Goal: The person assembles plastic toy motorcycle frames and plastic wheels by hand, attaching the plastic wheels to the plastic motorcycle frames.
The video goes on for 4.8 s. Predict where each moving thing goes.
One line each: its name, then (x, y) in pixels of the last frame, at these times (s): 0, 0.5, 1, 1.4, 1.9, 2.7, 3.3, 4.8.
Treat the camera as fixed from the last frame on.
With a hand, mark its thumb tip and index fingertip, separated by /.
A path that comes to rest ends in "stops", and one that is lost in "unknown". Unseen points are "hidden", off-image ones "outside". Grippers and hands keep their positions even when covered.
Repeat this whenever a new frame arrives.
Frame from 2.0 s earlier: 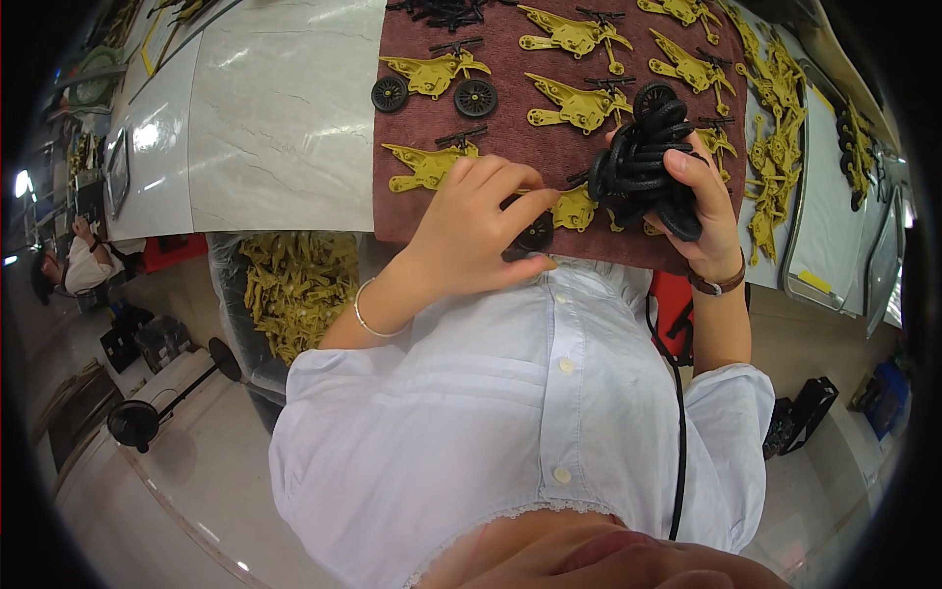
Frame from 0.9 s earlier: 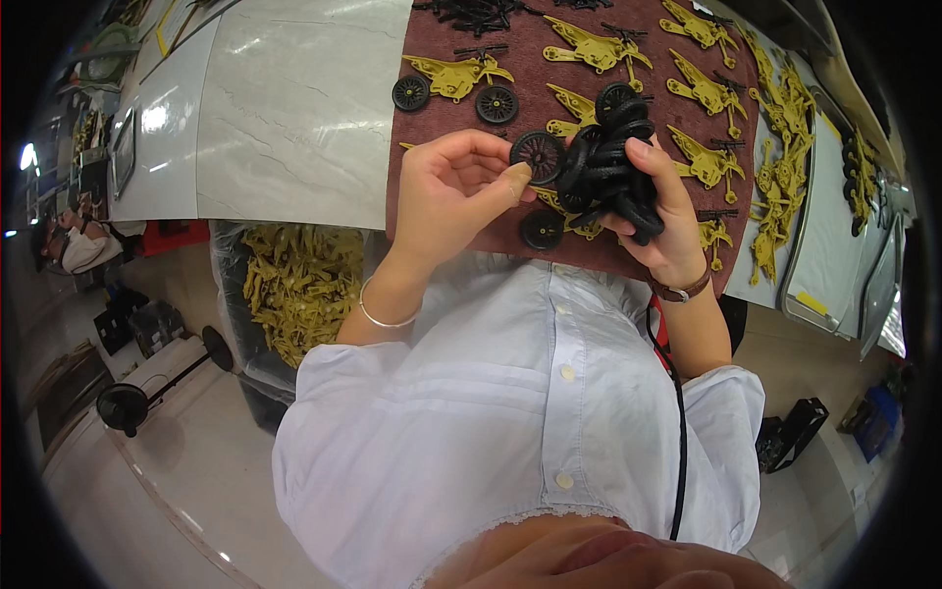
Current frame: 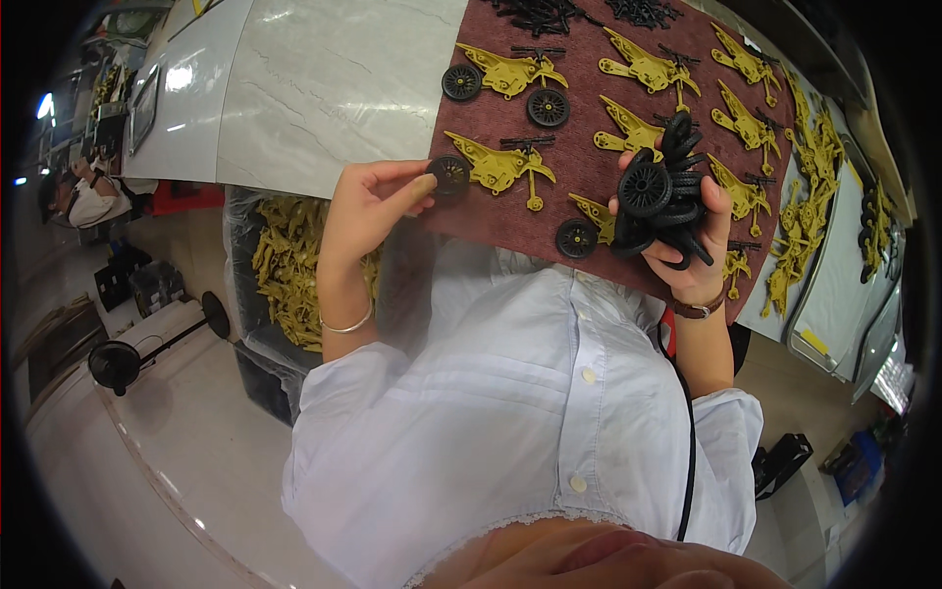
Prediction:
bunch of black toy wheels: (661, 196) (650, 197) (654, 201) (666, 207) (665, 220) (700, 229) (674, 223) (709, 239)
left hand: (429, 181)/(433, 165) (459, 170)/(447, 138) (524, 209)/(535, 186) (519, 203)/(526, 183) (558, 182)/(562, 153) (590, 140)/(585, 125) (657, 176)/(672, 157) (627, 83)/(637, 51)
right hand: (711, 177)/(647, 137) (695, 178)/(635, 144) (694, 195)/(648, 152) (708, 200)/(666, 155) (689, 225)/(652, 170) (723, 234)/(687, 185) (663, 219)/(650, 185) (718, 229)/(696, 195)

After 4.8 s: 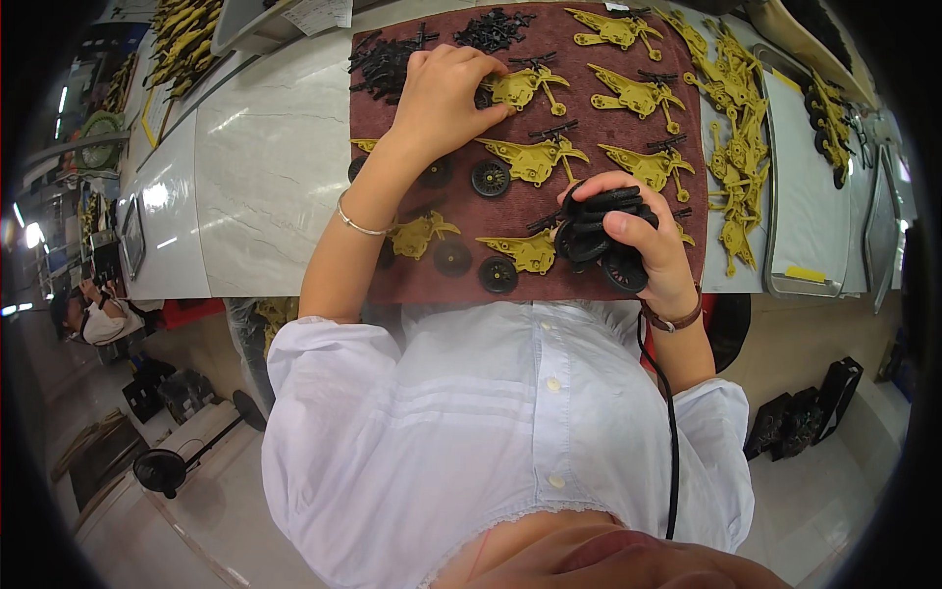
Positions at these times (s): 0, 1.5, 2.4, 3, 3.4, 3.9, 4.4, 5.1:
bunch of black toy wheels: (603, 233) (603, 237) (637, 242) (647, 246) (663, 250) (652, 258) (633, 283) (563, 293)
black spoked toy wheel: hidden (611, 195) (563, 99) stops
black spoked toy wheel: hidden hidden (609, 136) (599, 137) (584, 181) (581, 189) stops
left hand: (504, 109)/(502, 74) (589, 184)/(595, 174) (557, 87)/(550, 76) (596, 154)/(599, 123) (563, 195)/(597, 171) (585, 210)/(603, 196) (535, 233)/(546, 214) (531, 224)/(547, 204)
right hand: (605, 220)/(580, 195) (584, 234)/(575, 200) (650, 227)/(625, 212) (662, 235)/(635, 216) (690, 239)/(659, 220) (674, 246)/(645, 227) (613, 293)/(614, 268) (542, 313)/(558, 284)

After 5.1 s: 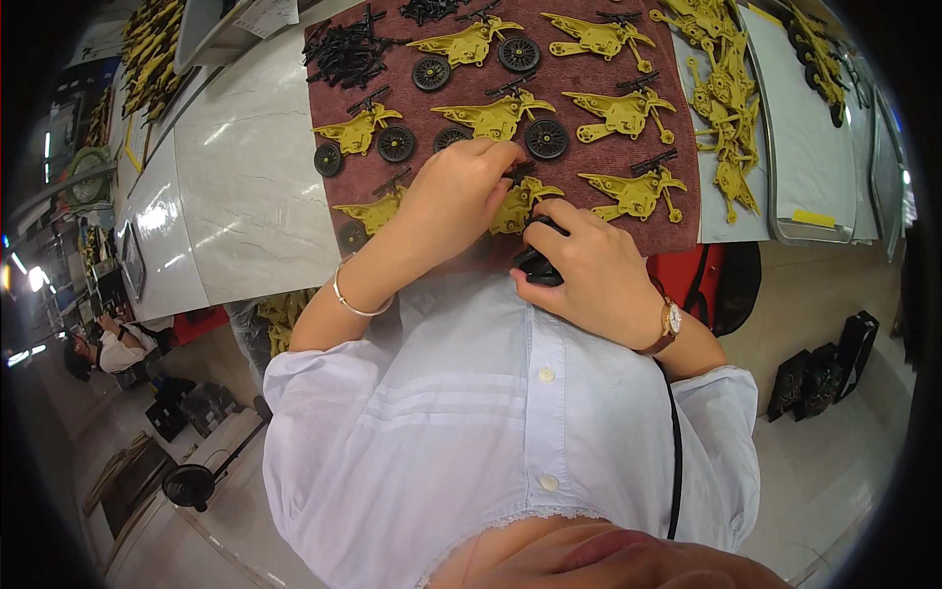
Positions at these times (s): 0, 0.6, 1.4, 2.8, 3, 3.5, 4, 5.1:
bunch of black toy wheels: (545, 255) (543, 257) (549, 255) (650, 248) (646, 251) (633, 253) (640, 205) (545, 183)
left hand: (502, 185)/(516, 162) (512, 183)/(514, 165) (504, 212)/(529, 176) (548, 221)/(559, 206) (545, 220)/(555, 203) (575, 228)/(588, 211) (587, 130)/(646, 131) (510, 121)/(543, 119)
right hand: (524, 278)/(538, 246) (526, 281)/(538, 248) (532, 279)/(538, 243) (617, 254)/(633, 221) (614, 256)/(629, 224) (603, 263)/(619, 228) (613, 216)/(634, 165) (569, 232)/(569, 200)

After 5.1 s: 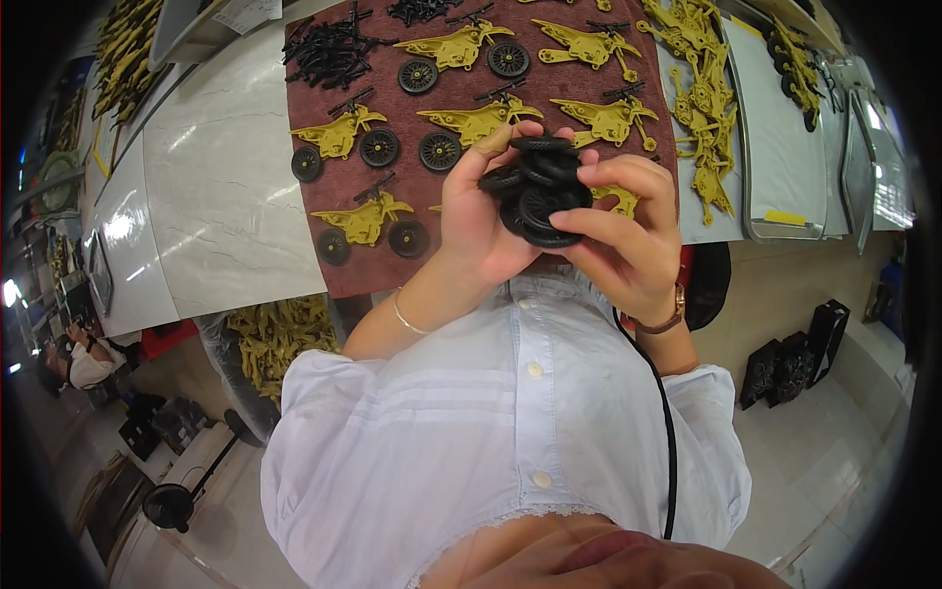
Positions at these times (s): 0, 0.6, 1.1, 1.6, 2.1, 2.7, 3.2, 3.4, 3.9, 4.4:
bunch of black toy wheels: (539, 190) (496, 174) (497, 182) (507, 184) (538, 209) (529, 222) (497, 211) (494, 210) (515, 206) (511, 206)
black spoked toy wheel: hidden (609, 234) (600, 227) (662, 226) (657, 221) stops
black spoked toy wheel: hidden hidden hidden hidden hidden (601, 150) (577, 138) stops
black spoked toy wheel: hidden hidden hidden hidden hidden (625, 178) (601, 140) (627, 117) (652, 135) (661, 147)
left hand: (502, 126)/(537, 125) (442, 126)/(480, 114) (441, 135)/(484, 119) (457, 136)/(502, 120) (503, 149)/(565, 144) (512, 170)/(562, 170) (468, 167)/(513, 152) (465, 167)/(515, 152) (498, 161)/(550, 145) (490, 161)/(542, 146)
right hand: (561, 238)/(566, 207) (612, 236)/(611, 211) (593, 233)/(601, 211) (667, 228)/(668, 207) (603, 236)/(634, 178) (626, 177)/(621, 146) (587, 133)/(591, 125) (633, 117)/(632, 110) (660, 128)/(656, 119) (671, 142)/(671, 136)

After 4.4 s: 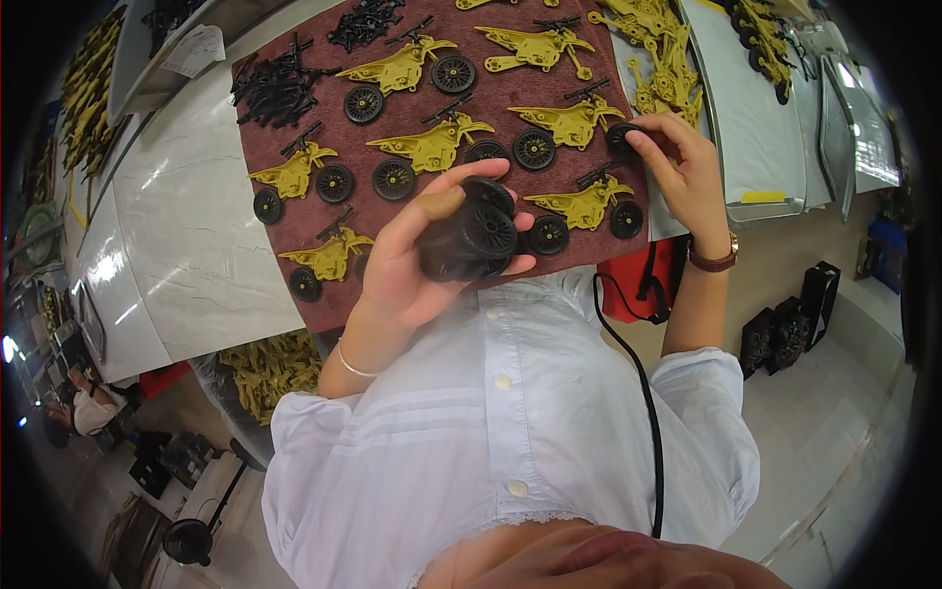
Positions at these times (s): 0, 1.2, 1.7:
bunch of black toy wheels: (468, 231) (469, 235) (500, 231)
left hand: (440, 190)/(495, 163) (440, 196)/(499, 168) (482, 182)/(536, 165)
right hand: (633, 138)/(633, 130) (590, 128)/(587, 110) (599, 98)/(586, 85)

